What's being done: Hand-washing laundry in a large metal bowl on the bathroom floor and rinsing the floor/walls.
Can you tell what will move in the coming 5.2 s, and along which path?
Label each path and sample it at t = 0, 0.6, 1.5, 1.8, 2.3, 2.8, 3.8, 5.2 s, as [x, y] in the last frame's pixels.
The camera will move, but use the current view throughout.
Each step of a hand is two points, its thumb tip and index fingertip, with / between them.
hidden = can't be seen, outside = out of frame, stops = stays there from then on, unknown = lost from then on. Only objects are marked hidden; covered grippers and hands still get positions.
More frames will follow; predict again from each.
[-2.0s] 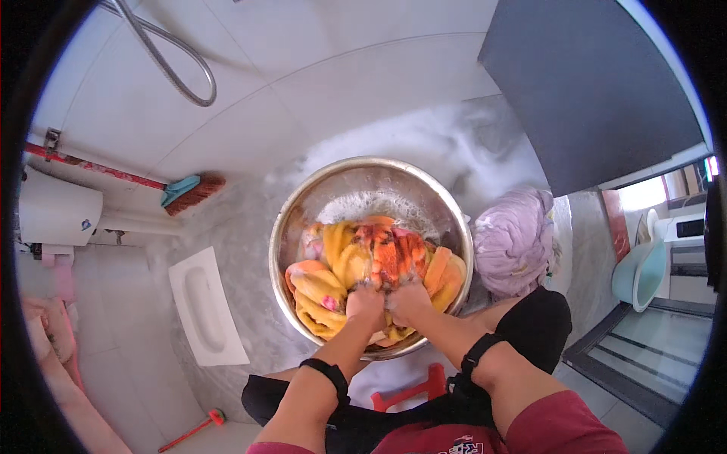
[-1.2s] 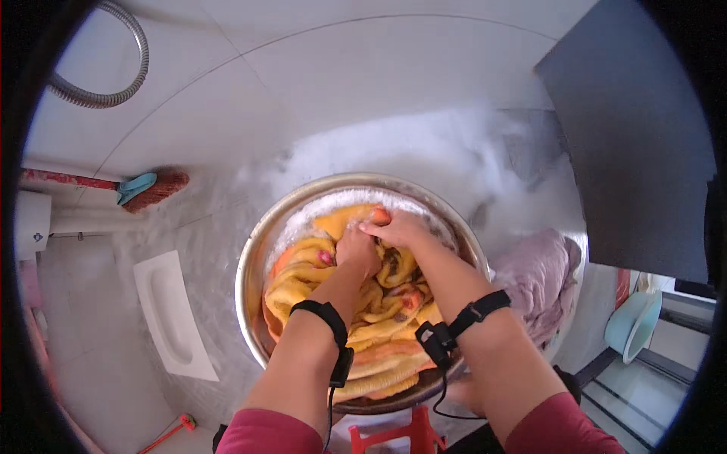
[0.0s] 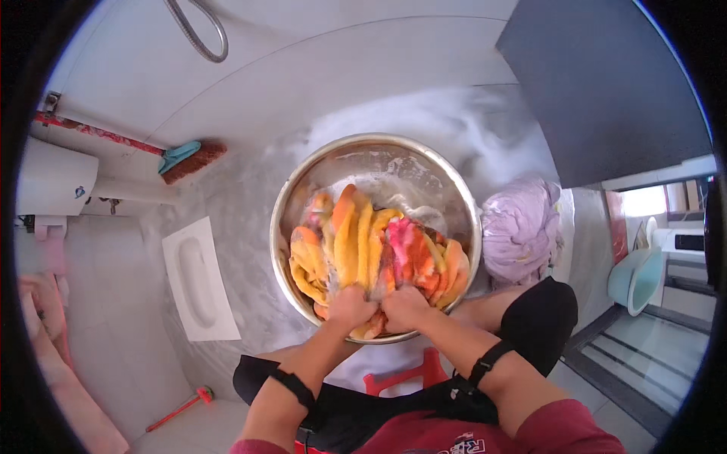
yellow-orange floral blanket: [375, 259] [379, 233] [369, 259] [367, 265] [369, 246] [374, 245] [377, 261] [371, 248]
left hand: [371, 302]/[362, 302] [373, 197]/[368, 201] [316, 263]/[309, 255] [353, 278]/[323, 249] [359, 234]/[345, 219] [353, 186]/[342, 190] [387, 315]/[377, 304] [407, 259]/[400, 255]
right hand: [388, 319]/[392, 316] [392, 209]/[395, 203] [345, 286]/[355, 273] [357, 329]/[350, 318] [372, 282]/[370, 257] [371, 215]/[366, 185] [402, 329]/[407, 285] [364, 218]/[371, 201]

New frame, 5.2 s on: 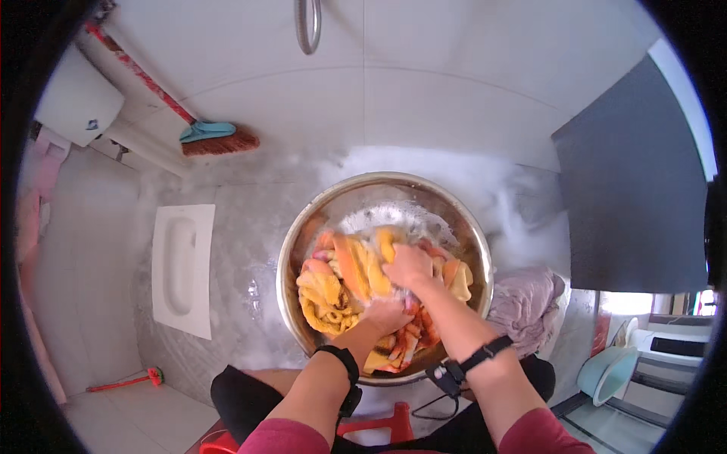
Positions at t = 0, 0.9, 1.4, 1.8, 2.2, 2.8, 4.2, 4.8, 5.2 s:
yellow-orange floral blanket: [378, 295] [389, 310] [385, 284] [383, 281] [388, 290] [396, 307] [385, 279] [411, 306] [386, 293]
left hand: [409, 315]/[402, 308] [393, 316]/[373, 280] [391, 272]/[378, 252] [385, 239]/[372, 227] [390, 244]/[384, 215] [377, 359]/[373, 335] [353, 326]/[358, 317] [326, 324]/[326, 290] [368, 327]/[364, 297]
right hand: [383, 266]/[392, 249] [377, 367]/[382, 365] [396, 299]/[403, 304] [401, 253]/[411, 247] [405, 246]/[425, 231] [393, 360]/[400, 354] [345, 254]/[353, 233] [385, 365]/[382, 355] [361, 348]/[361, 337]

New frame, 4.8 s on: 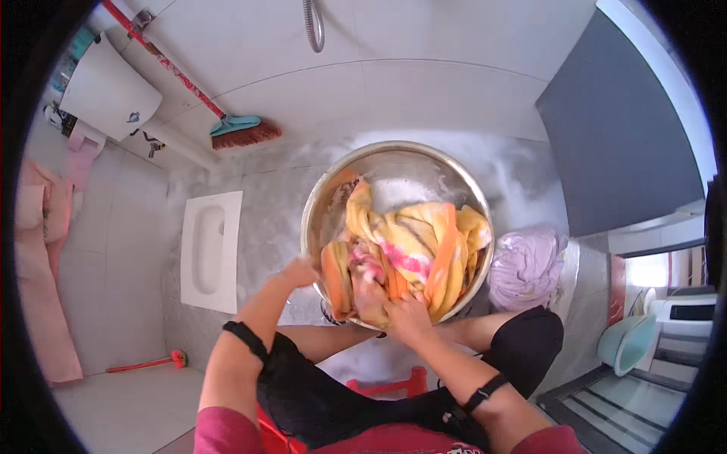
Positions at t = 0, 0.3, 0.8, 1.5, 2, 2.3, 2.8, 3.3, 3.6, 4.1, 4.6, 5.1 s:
yellow-orange floral blanket: [404, 257] [381, 251] [398, 255] [382, 247] [381, 253] [377, 247] [382, 217] [379, 216] [385, 207] [389, 240] [395, 237] [380, 241]
left hand: [328, 286]/[327, 257] [367, 284]/[360, 253] [343, 253]/[344, 246] [375, 203]/[359, 200] [404, 290]/[399, 273] [388, 250]/[381, 238] [379, 192]/[372, 185] [384, 194]/[380, 186] [343, 189]/[345, 183] [365, 261]/[346, 246] [369, 314]/[371, 306] [362, 306]/[360, 304]
right hand: [385, 317]/[381, 308] [362, 306]/[361, 296] [338, 260]/[339, 244] [395, 295]/[401, 253] [400, 311]/[403, 281] [401, 291]/[404, 278] [408, 229]/[411, 222] [374, 175]/[387, 173] [377, 204]/[396, 197] [387, 298]/[403, 282] [441, 230]/[450, 217] [412, 253]/[420, 249]

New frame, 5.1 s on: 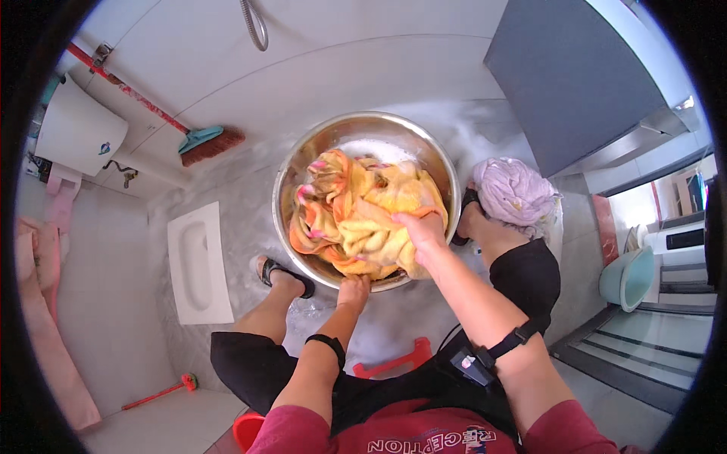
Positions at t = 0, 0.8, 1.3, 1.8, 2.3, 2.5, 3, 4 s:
left hand: [362, 285]/[360, 283] [360, 231]/[346, 230] [357, 220]/[345, 219] [384, 268]/[371, 243] [367, 262]/[364, 258] [360, 214]/[353, 214] [374, 171]/[348, 163] [362, 264]/[350, 274]
right hand: [393, 216]/[402, 213] [362, 244]/[377, 246] [342, 155]/[359, 143] [366, 221]/[375, 211] [376, 247]/[389, 240] [391, 232]/[398, 228] [379, 167]/[392, 144] [378, 269]/[396, 267]

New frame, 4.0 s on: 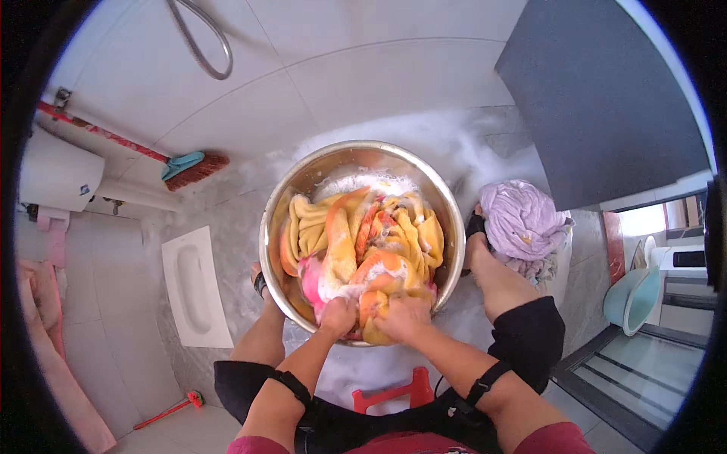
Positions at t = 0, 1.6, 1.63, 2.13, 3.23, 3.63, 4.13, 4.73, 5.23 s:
yellow-orange floral blanket: [363, 259] [366, 247] [366, 247] [376, 248] [361, 237] [361, 251] [366, 267] [371, 262] [371, 249]
left hand: [360, 301]/[348, 308] [329, 214]/[318, 220] [333, 217]/[322, 223] [377, 310]/[362, 305] [399, 283]/[397, 277] [407, 299]/[409, 290] [384, 344]/[385, 335] [371, 233]/[338, 221] [347, 209]/[343, 224]
right hand: [376, 314]/[395, 308] [351, 310]/[339, 270] [350, 309]/[339, 268] [359, 314]/[351, 282] [323, 232]/[333, 205] [348, 251]/[355, 238] [391, 311]/[398, 300] [382, 298]/[388, 293] [368, 250]/[369, 245]

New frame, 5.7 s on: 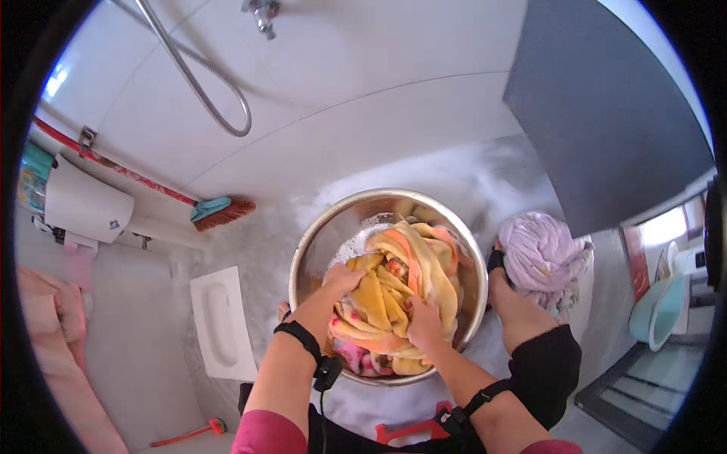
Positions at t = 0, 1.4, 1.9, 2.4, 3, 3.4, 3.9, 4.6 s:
yellow-orange floral blanket: [395, 295] [371, 285] [375, 296] [377, 317] [391, 301] [384, 288] [378, 305] [395, 315]
left hand: [362, 273]/[344, 279] [365, 294]/[345, 292] [365, 297]/[353, 291] [373, 305]/[356, 286] [419, 323]/[401, 302] [376, 245]/[364, 248] [391, 338]/[389, 322] [388, 340]/[398, 307]
right hand: [403, 319]/[404, 303] [378, 245]/[393, 214] [367, 259]/[374, 250] [406, 366]/[407, 363] [417, 343]/[422, 330] [398, 267]/[413, 254] [381, 293]/[381, 277] [403, 360]/[414, 354]

